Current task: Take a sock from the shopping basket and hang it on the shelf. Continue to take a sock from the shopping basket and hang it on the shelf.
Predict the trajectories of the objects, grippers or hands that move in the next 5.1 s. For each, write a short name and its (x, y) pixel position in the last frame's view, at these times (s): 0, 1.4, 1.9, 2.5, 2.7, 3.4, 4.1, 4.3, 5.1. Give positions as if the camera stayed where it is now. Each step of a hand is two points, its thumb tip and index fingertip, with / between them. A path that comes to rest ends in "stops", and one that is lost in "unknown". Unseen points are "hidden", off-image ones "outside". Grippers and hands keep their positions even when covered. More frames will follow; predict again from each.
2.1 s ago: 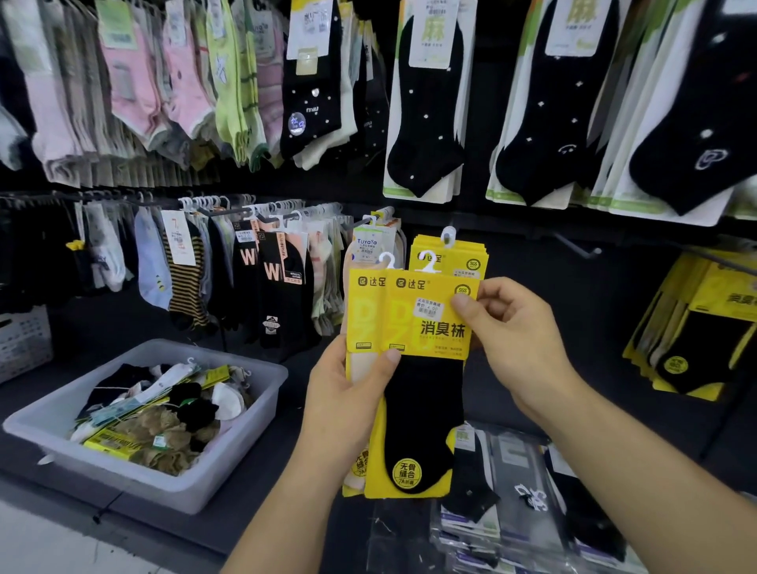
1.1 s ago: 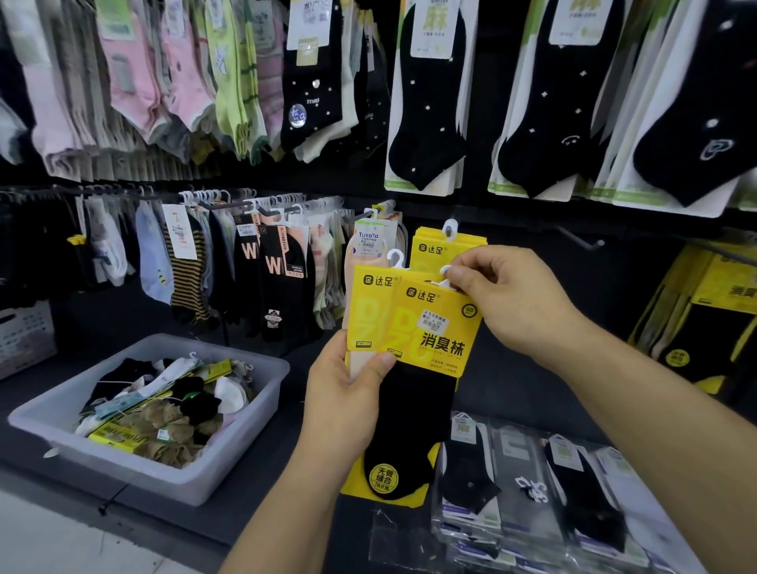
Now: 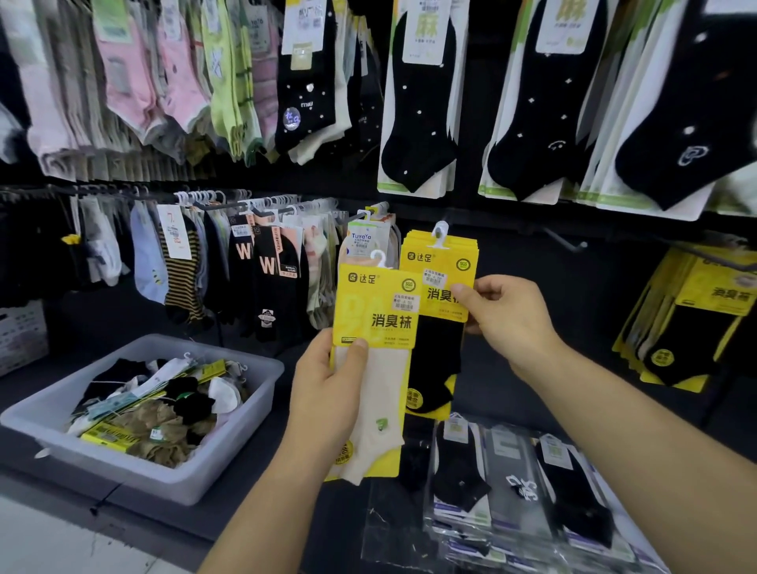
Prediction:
cream socks with green motif on yellow card: (374, 372) (431, 373) (440, 352) (432, 332) (432, 323) (436, 291) (450, 382) stops
left hand: (356, 335)/(373, 330) (409, 343)/(419, 330) (423, 320)/(432, 306) (424, 312)/(405, 309) (427, 269)/(385, 261) (437, 233)/(431, 241) (412, 477)/(421, 480) outside outside
right hand: (455, 285)/(454, 295) (464, 263)/(459, 259) (471, 284)/(472, 282) (448, 281)/(476, 278) (446, 286)/(481, 263) (447, 256)/(457, 238) (492, 517)/(493, 520) outside outside

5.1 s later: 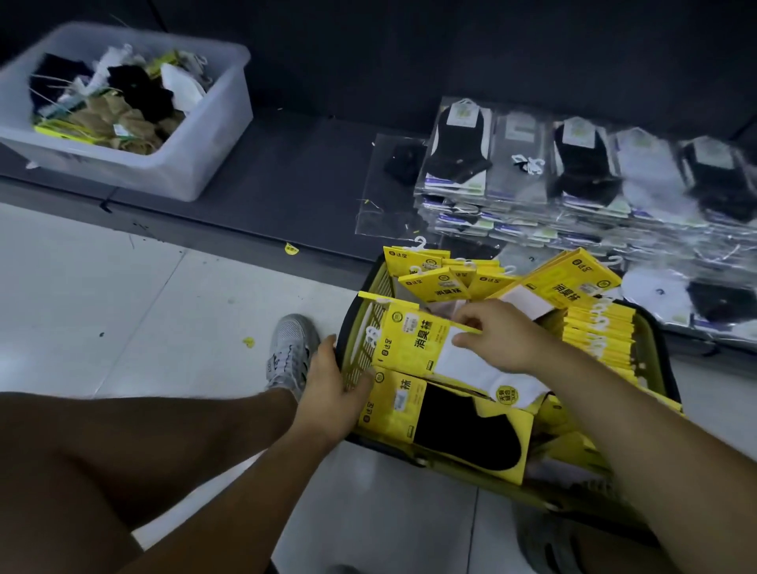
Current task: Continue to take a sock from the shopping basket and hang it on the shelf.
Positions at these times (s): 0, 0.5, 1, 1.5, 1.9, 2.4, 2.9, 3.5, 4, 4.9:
white butterfly socks on yellow card: (459, 357) (418, 349) (430, 349) (420, 331) hidden hidden hidden hidden hidden hidden
pale pink socks on yellow card: (546, 292) (546, 292) (529, 301) (541, 304) (432, 377) (407, 367) (410, 358) (403, 364) hidden hidden
black socks with yellow motif on yellow card: hidden hidden hidden hidden hidden hidden (501, 296) (481, 378) (367, 378) (385, 365)
black socks with yellow motif on yellow card: hidden hidden hidden hidden hidden hidden hidden hidden (461, 279) (477, 305)
left hand: (377, 368)/(349, 343) (406, 344)/(410, 323) (419, 338)/(431, 321) (406, 318)/(424, 302) (415, 330)/(413, 315) (390, 326)/(387, 314) (392, 316)/(389, 305) (404, 299)/(415, 293) (359, 327)/(352, 309) (365, 311)/(357, 301)
right hand: (450, 336)/(453, 334) (496, 286)/(508, 286) (570, 284)/(587, 282) (570, 222)/(554, 209) (474, 264)/(478, 258) (493, 283)/(509, 254) (509, 273)/(525, 266) (495, 272)/(504, 255) (464, 274)/(476, 255) (493, 169)/(495, 209)

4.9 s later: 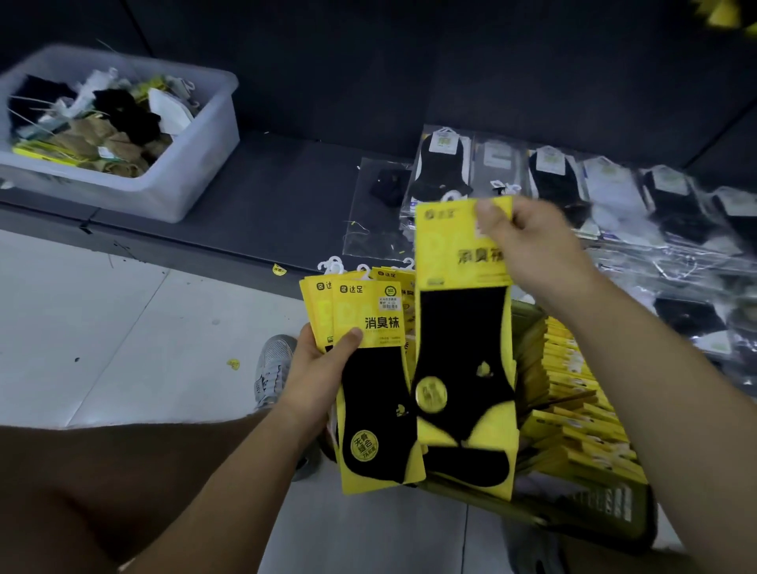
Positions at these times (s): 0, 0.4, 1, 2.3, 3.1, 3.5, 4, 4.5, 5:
black socks with yellow motif on yellow card: (465, 325) (358, 405) (327, 388) (373, 400) (368, 389) (370, 384) (375, 371) hidden hidden
lavender socks on yellow card: hidden hidden hidden (482, 390) (447, 432) (429, 417) (406, 397) (382, 377) (322, 49)
cream socks with green motif on yellow card: hidden hidden hidden (432, 339) (450, 321) (442, 376) (451, 363) (430, 356) hidden
left hand: (356, 332)/(348, 322) (353, 353)/(336, 338) (313, 341)/(304, 330) (377, 306)/(372, 295) (371, 315)/(365, 308) (370, 301)/(364, 297) (367, 301)/(354, 298) (406, 299)/(374, 277) outside
right hand: (476, 199)/(479, 235) (397, 282)/(402, 298) (390, 321)/(415, 306) (451, 302)/(438, 268) (480, 264)/(465, 253) (429, 297)/(437, 291) (439, 274)/(437, 271) (428, 269)/(436, 255) outside

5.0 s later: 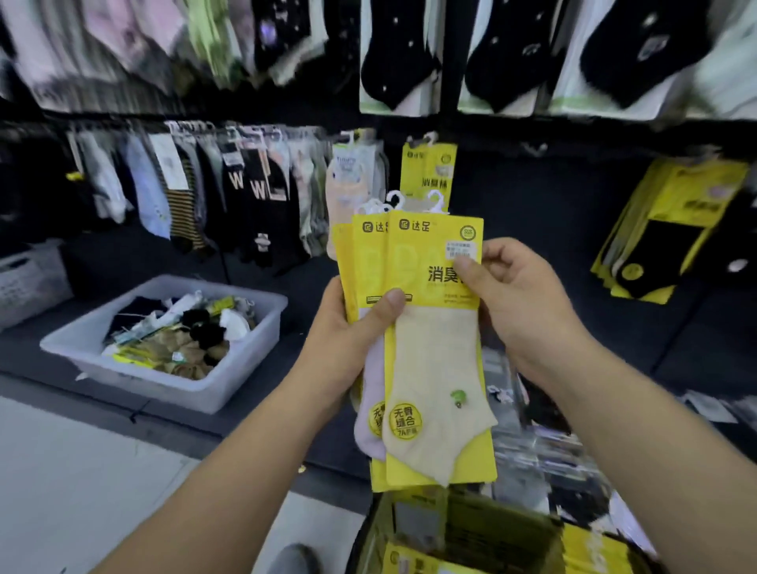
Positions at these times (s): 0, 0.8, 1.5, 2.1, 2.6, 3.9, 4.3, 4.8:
black socks with yellow motif on yellow card: hidden hidden hidden (371, 296) (375, 296) (429, 252) (434, 254) (418, 233)
lavender socks on yellow card: (373, 361) (379, 297) (388, 289) (440, 270) (434, 231) hidden hidden hidden
cream socks with green motif on yellow card: (436, 349) (423, 210) (378, 134) (378, 134) hidden hidden hidden hidden
left hand: (399, 297)/(378, 281) (368, 247)/(358, 237) (373, 238)/(356, 230) (342, 237)/(339, 229) (350, 233)/(344, 225) (348, 237)/(340, 230) (344, 236)/(332, 227) (344, 235)/(333, 224)
right hand: (456, 257)/(460, 261) (444, 171)/(446, 173) (384, 206)/(402, 208) (448, 197)/(450, 201) (440, 174)/(451, 177) (432, 156)/(433, 160) (436, 158)/(439, 164) (434, 172)/(441, 181)

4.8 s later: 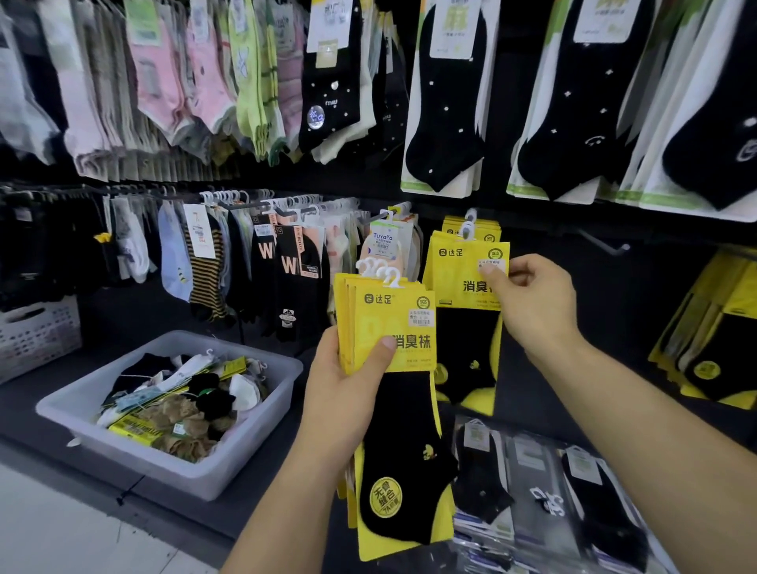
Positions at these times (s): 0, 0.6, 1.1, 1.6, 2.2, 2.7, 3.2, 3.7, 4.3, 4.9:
pale pink socks on yellow card: hidden hidden hidden hidden (400, 416) (405, 409) (400, 409) (422, 408) (469, 361) (470, 340)
black socks with yellow motif on yellow card: (400, 417) (435, 424) (490, 356) (462, 318) (467, 251) hidden hidden hidden hidden hidden
plain black socks on yellow card: hidden hidden (399, 411) (416, 413) (464, 382) (488, 362) (476, 337) (469, 284) hidden hidden
black socks with yellow motif on yellow card: (466, 325) (476, 292) hidden hidden hidden hidden hidden hidden hidden hidden
left hand: (388, 333)/(377, 321) (419, 338)/(401, 322) (388, 335)/(380, 325) (401, 337)/(395, 325) (402, 338)/(401, 318) (381, 332)/(379, 326) (375, 333)/(371, 326) (407, 337)/(397, 319) (372, 330)/(370, 321) (367, 331)/(364, 321)
right hand: (485, 261)/(493, 270) (443, 316)/(446, 314) (509, 267)/(509, 267) (491, 270)/(507, 284) (492, 288)/(499, 296) (512, 267)/(520, 269) (487, 260)/(500, 262) (436, 313)/(448, 319) (497, 272)/(504, 276) (484, 290)/(514, 286)

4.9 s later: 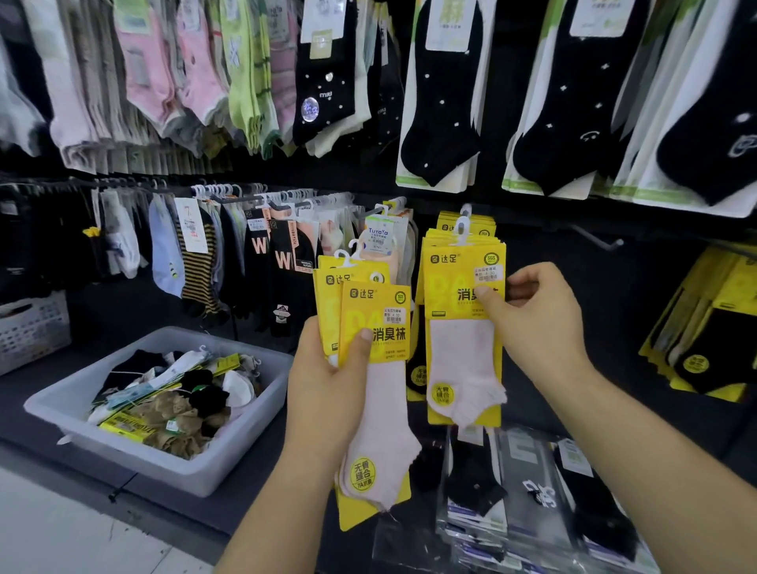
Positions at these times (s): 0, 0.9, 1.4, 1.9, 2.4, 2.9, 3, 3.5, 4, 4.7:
white butterfly socks on yellow card: hidden (372, 331) (365, 383) (370, 382) (413, 400) (431, 396) (434, 390) (467, 348) (455, 338) hidden
pale pink socks on yellow card: (377, 402) (411, 399) (437, 341) (446, 313) (467, 330) hidden hidden hidden hidden hidden
cream socks with green motif on yellow card: hidden hidden hidden hidden (363, 452) (384, 433) (384, 421) (374, 387) (385, 384) (451, 357)
left hand: (363, 326)/(359, 316) (412, 340)/(405, 315) (354, 324)/(365, 325) (350, 318)/(362, 312) (395, 324)/(404, 319) (383, 325)/(408, 330) (378, 325)/(404, 337) (337, 327)/(364, 339) (356, 322)/(380, 332) (429, 304)/(434, 305)
right hand: (479, 285)/(509, 281) (433, 277)/(435, 288) (476, 220)/(481, 240) (479, 235)/(475, 237) (443, 293)/(448, 300) (444, 282)/(450, 289) (456, 276)/(460, 282) (517, 262)/(518, 266) (494, 262)/(499, 265) (476, 221)/(469, 237)

